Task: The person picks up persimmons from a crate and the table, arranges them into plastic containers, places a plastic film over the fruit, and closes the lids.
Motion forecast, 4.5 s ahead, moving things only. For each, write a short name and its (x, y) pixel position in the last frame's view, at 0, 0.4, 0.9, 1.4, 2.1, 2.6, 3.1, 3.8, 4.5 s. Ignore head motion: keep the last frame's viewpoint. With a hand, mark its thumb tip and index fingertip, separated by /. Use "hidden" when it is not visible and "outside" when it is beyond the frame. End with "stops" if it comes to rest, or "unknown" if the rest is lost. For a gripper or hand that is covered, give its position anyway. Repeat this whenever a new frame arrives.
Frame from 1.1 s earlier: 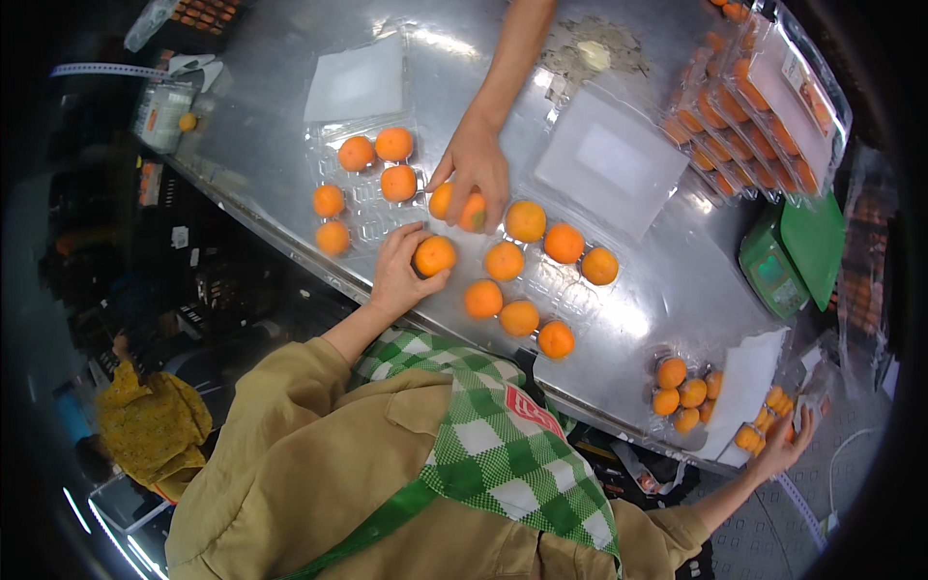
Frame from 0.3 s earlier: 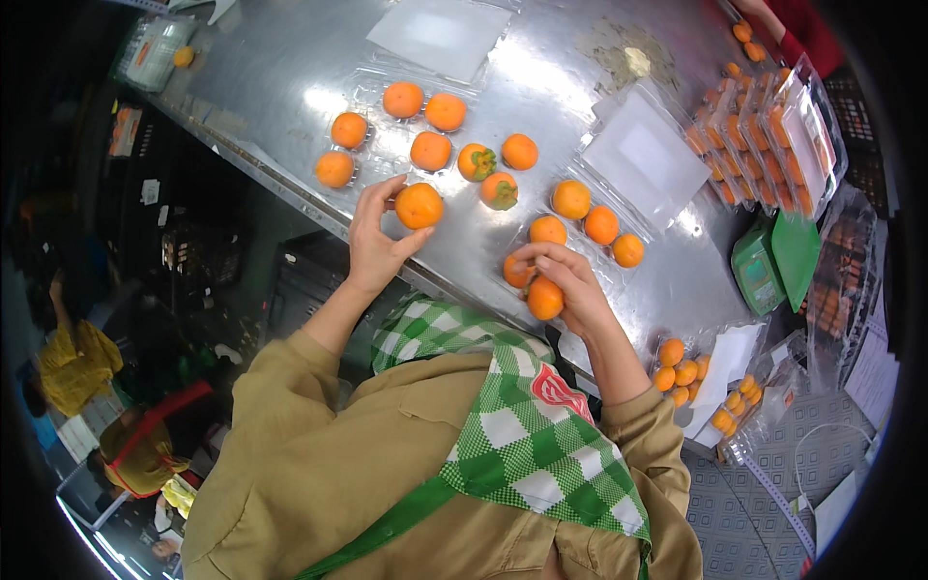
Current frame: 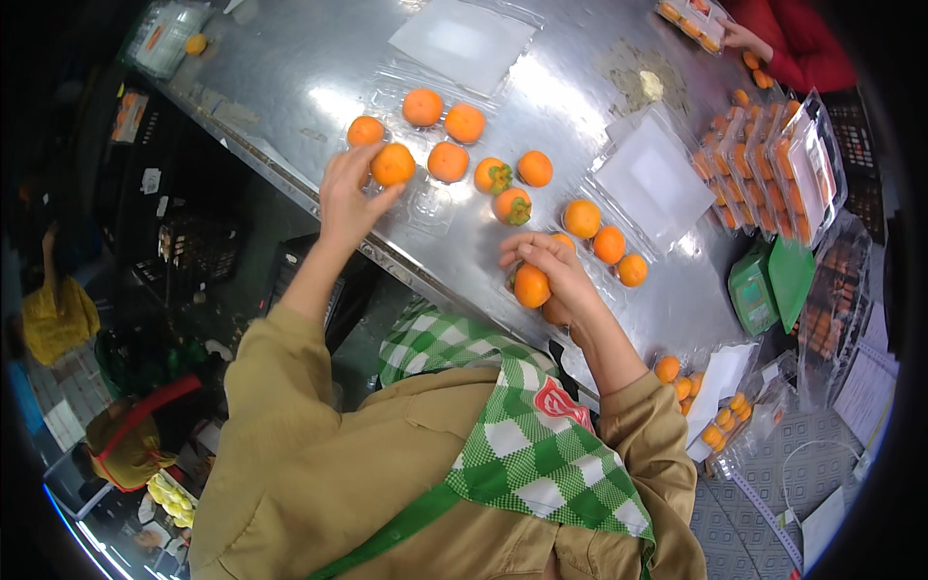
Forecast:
yellow-orange persimmon: (392, 165) (407, 144) stops
orange persimmon: (531, 286) (545, 256) (552, 264) (491, 295) (473, 269) stops
orange persimmon: (422, 107) (422, 107) (422, 107) (422, 107) (433, 113) (436, 139) (430, 147) (419, 144) (385, 101)
left hand: (398, 184)/(384, 143) (404, 164)/(406, 126) (349, 141)/(346, 123) (437, 266)/(438, 245) (428, 126)/(447, 94) (436, 169)/(447, 115) (430, 172)/(438, 124) (414, 170)/(421, 115) (380, 120)/(394, 84)
right hand: (522, 248)/(504, 250) (535, 216)/(516, 215) (548, 221)/(528, 220) (469, 287)/(469, 278) (454, 241)/(464, 212) (467, 130)/(448, 132) (457, 141)/(438, 140) (450, 165)/(450, 135) (524, 167)/(533, 136)

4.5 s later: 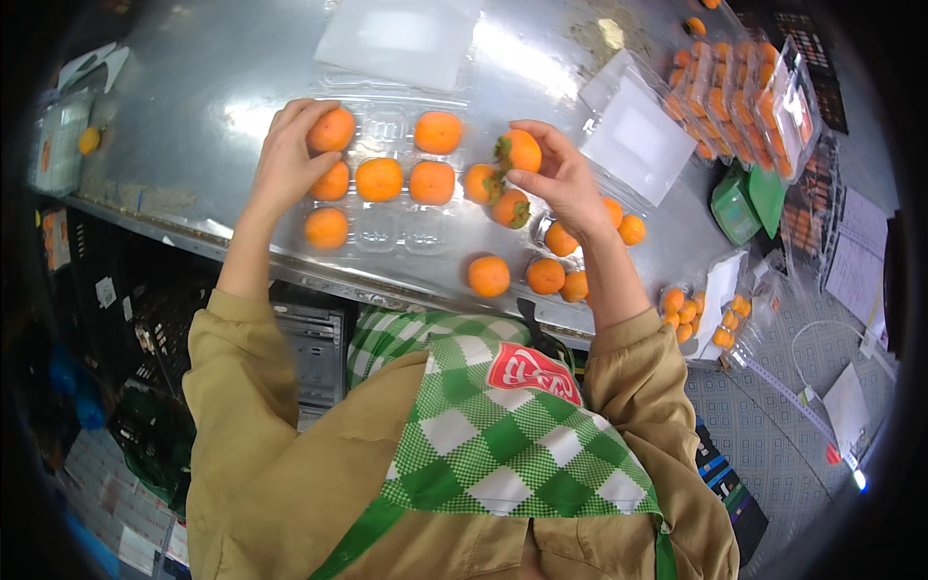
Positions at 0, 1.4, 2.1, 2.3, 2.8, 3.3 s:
orange persimmon: (519, 151) (368, 149) (382, 125) stops
orange persimmon: (438, 132) (438, 133) (570, 207) (600, 243) (595, 246) (591, 248)
left hand: (332, 152)/(335, 105) (382, 175)/(361, 126) (379, 141)/(379, 101) (361, 138)/(358, 102) (319, 220)/(307, 184) (335, 203)/(315, 167)
right hand: (517, 170)/(514, 129) (441, 151)/(444, 111) (564, 222)/(565, 187) (590, 255)/(607, 227) (592, 264)/(604, 233) (597, 261)/(603, 232)

